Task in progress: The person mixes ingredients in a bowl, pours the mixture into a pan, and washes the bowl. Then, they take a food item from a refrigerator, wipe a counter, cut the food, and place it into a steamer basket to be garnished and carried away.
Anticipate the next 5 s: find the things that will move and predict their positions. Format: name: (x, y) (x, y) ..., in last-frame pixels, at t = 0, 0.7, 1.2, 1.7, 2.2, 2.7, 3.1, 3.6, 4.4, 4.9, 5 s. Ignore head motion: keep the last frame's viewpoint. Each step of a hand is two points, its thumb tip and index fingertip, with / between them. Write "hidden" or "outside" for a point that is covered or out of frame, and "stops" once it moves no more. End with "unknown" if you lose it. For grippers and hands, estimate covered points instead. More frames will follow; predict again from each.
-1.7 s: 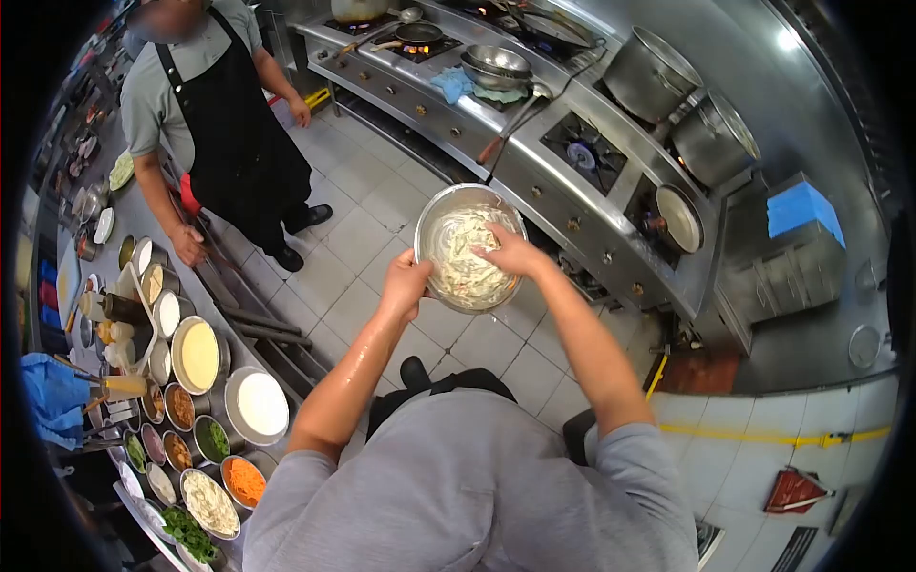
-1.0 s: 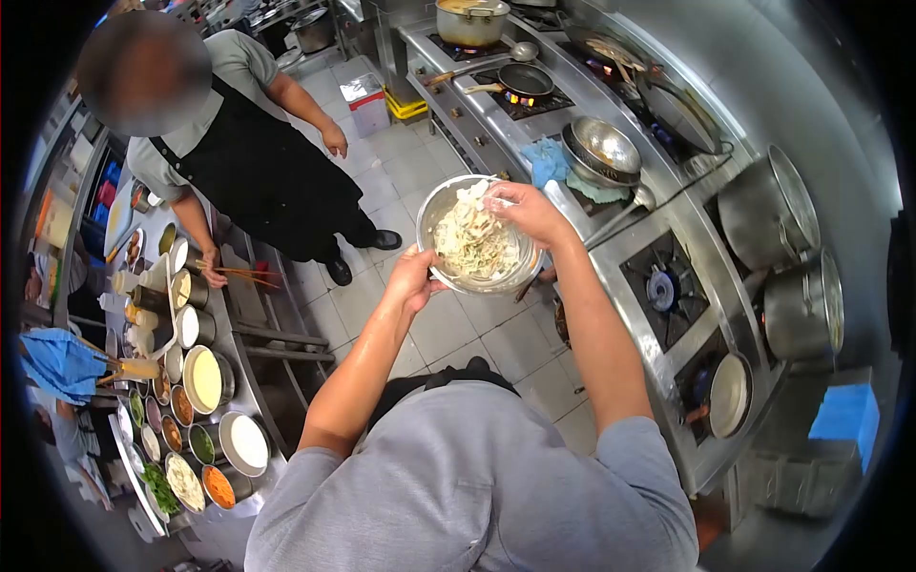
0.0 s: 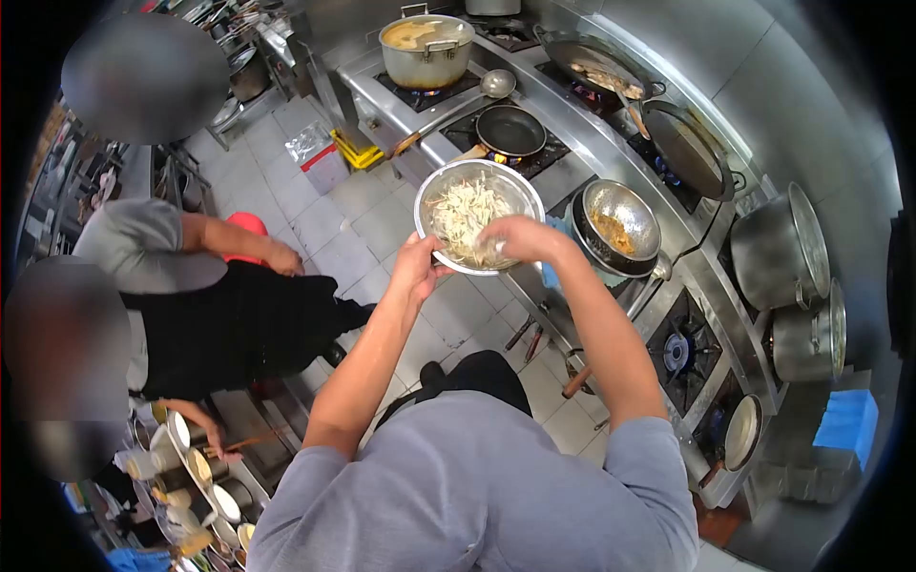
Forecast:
stainless steel mixing bowl: (478, 216) (498, 106) (516, 88) (523, 99) (526, 86) (526, 75) (524, 72) (521, 72) (467, 70) (440, 110) (438, 115)
battered shredded vegetable mixture: (468, 217) (486, 116) (509, 102) (516, 117) (516, 118) (510, 137) (506, 135) (507, 130) stops
left hand: (442, 243)/(443, 228) (465, 119)/(470, 111) (488, 86)/(494, 80) (494, 98)/(500, 95) (495, 95)/(491, 91) (493, 86)/(489, 84) (489, 82)/(486, 82) (486, 76)/(479, 76) (440, 91)/(440, 80) (415, 131)/(410, 126) (413, 136)/(408, 131)
right hand: (504, 254)/(480, 244) (501, 137)/(491, 129) (513, 122)/(505, 113) (518, 135)/(511, 128) (522, 138)/(510, 134) (529, 109)/(528, 98) (517, 116)/(514, 102) (503, 117)/(498, 108) (521, 132)/(519, 135) (509, 138)/(499, 136) (505, 139)/(493, 133)

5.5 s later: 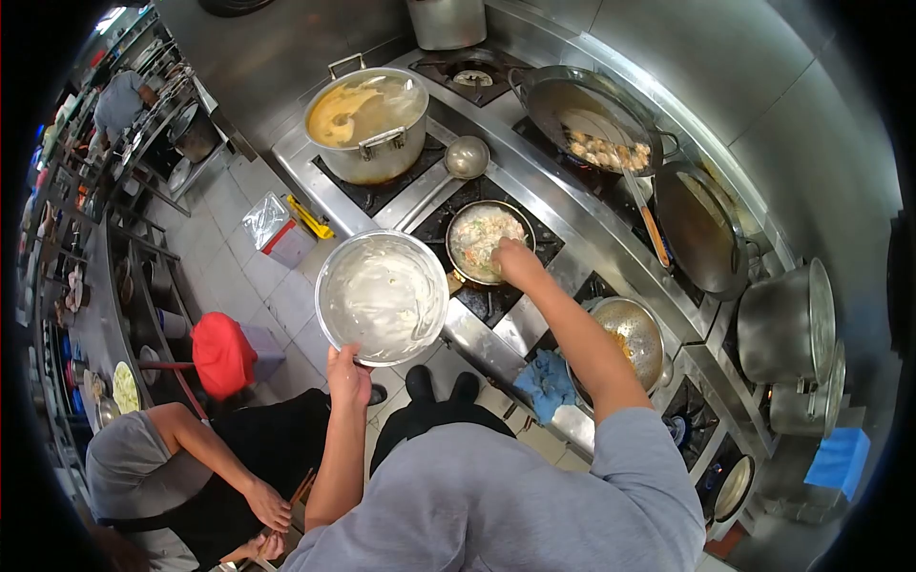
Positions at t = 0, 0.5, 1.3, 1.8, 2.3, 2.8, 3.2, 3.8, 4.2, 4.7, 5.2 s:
stainless steel mixing bowl: (382, 297) (389, 322) (508, 471) outside outside outside outside outside outside outside outside
left hand: (357, 346)/(350, 328) (364, 369)/(357, 354) (459, 470)/(464, 458) (533, 565)/(541, 559) outside outside outside outside outside outside outside
right hand: (504, 261)/(500, 261) (502, 257)/(495, 254) (541, 487)/(543, 480) outside outside outside outside outside outside outside outside

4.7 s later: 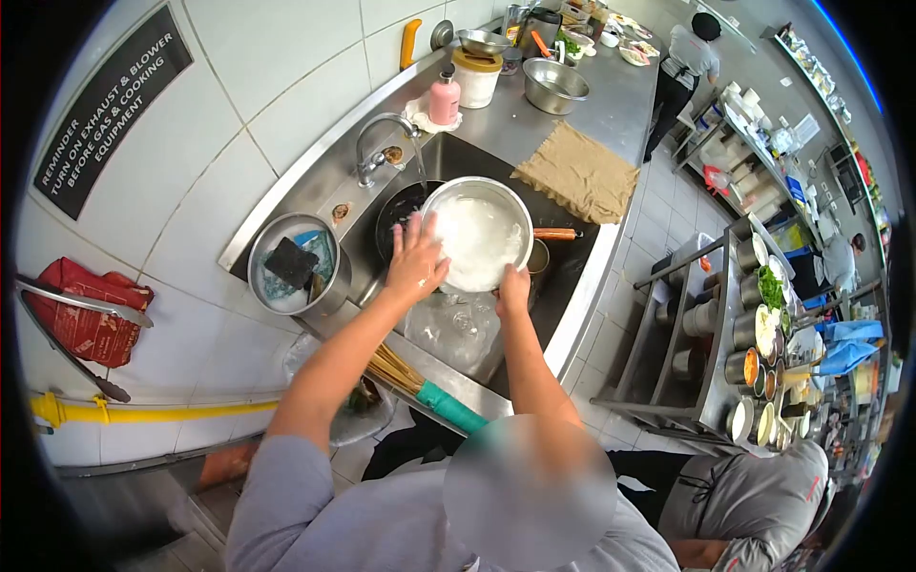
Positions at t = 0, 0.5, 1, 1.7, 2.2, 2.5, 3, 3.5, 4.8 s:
stainless steel mixing bowl: (477, 233) (468, 268) (470, 234) (445, 233) (460, 226) (445, 226) (444, 216) (442, 242) (459, 218)
left hand: (447, 261)/(439, 235) (420, 261)/(426, 219) (422, 252)/(421, 208) (434, 264)/(430, 252) (449, 260)/(452, 249) (469, 255)/(461, 256) (415, 242)/(394, 211) (412, 262)/(410, 243) (437, 240)/(431, 232)
right hand: (507, 264)/(506, 256) (484, 236)/(490, 220) (487, 243)/(488, 239) (472, 250)/(476, 249) (496, 227)/(489, 237) (486, 235)/(476, 246) (477, 238)/(481, 238) (458, 205)/(470, 201) (495, 227)/(490, 213)

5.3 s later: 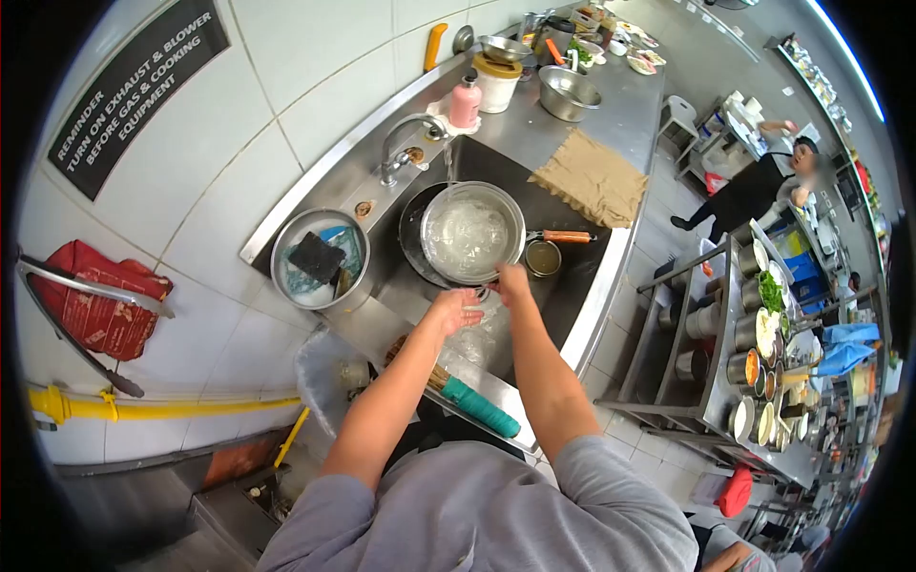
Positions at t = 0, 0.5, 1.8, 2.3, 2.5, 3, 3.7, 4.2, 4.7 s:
stainless steel mixing bowl: (472, 233) (518, 236) (706, 315) (704, 217) (696, 196) (692, 185) (753, 199) (779, 214) (808, 250)
left hand: (470, 294)/(473, 291) (496, 293)/(497, 290) (688, 336)/(685, 340) (691, 231)/(692, 238) (687, 209)/(685, 214) (692, 165)/(685, 170) (702, 136)/(699, 138) (770, 197)/(776, 196) (800, 237)/(803, 235)
right hand: (493, 263)/(495, 256) (520, 265)/(519, 257) (743, 349)/(721, 331) (725, 253)/(708, 246) (719, 246)/(722, 234) (706, 201)/(700, 203) (747, 203)/(749, 209) (775, 219)/(777, 223) (801, 252)/(801, 260)

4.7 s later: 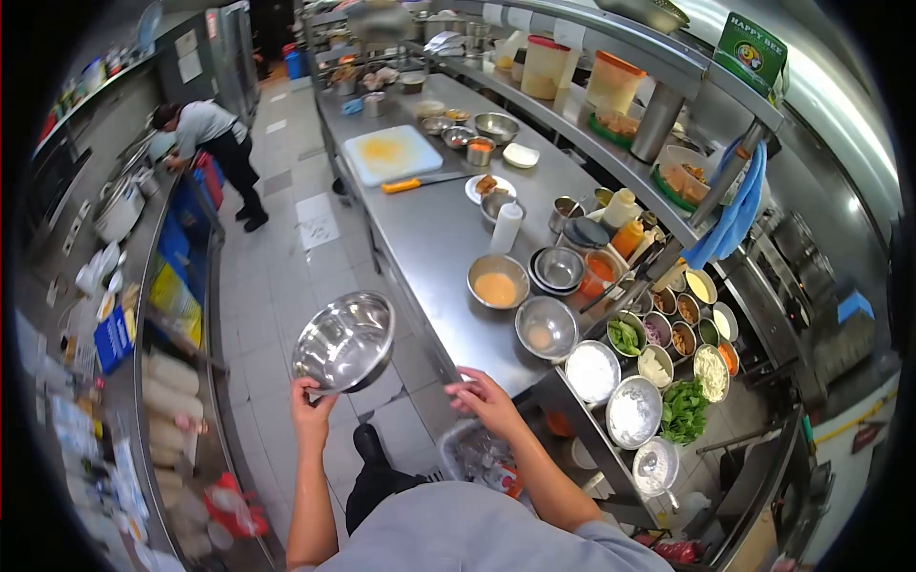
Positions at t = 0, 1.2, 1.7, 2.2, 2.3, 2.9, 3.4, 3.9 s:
white plate of fried squares: (490, 190) (490, 190) (490, 190) (490, 190) (490, 190) (493, 187) (495, 161) (423, 263)
left hand: (336, 394)/(316, 386) outside unknown
right hand: (461, 393)/(458, 371) (459, 327)/(463, 326) unknown

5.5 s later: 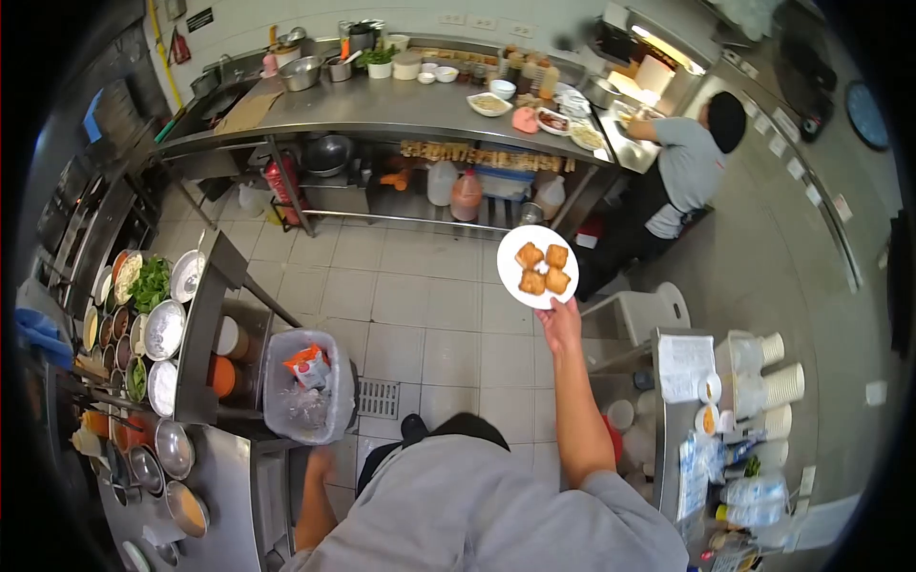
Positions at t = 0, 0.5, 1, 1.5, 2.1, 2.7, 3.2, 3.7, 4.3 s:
white plate of fried squares: (538, 266) (442, 115) (433, 105) hidden hidden hidden hidden (347, 223) (347, 223)
left hand: (331, 454)/(332, 457) (336, 409)/(336, 409) (417, 438)/(418, 441) (453, 452)/(454, 454) (524, 524)/(525, 522) outside outside outside outside
right hand: (553, 299)/(560, 282) (464, 141)/(468, 133) (449, 110)/(444, 108) (401, 161)/(402, 152) (342, 412)/(331, 418) (308, 484)/(308, 483) (304, 501)/(306, 498) (308, 563)/(307, 558) outside

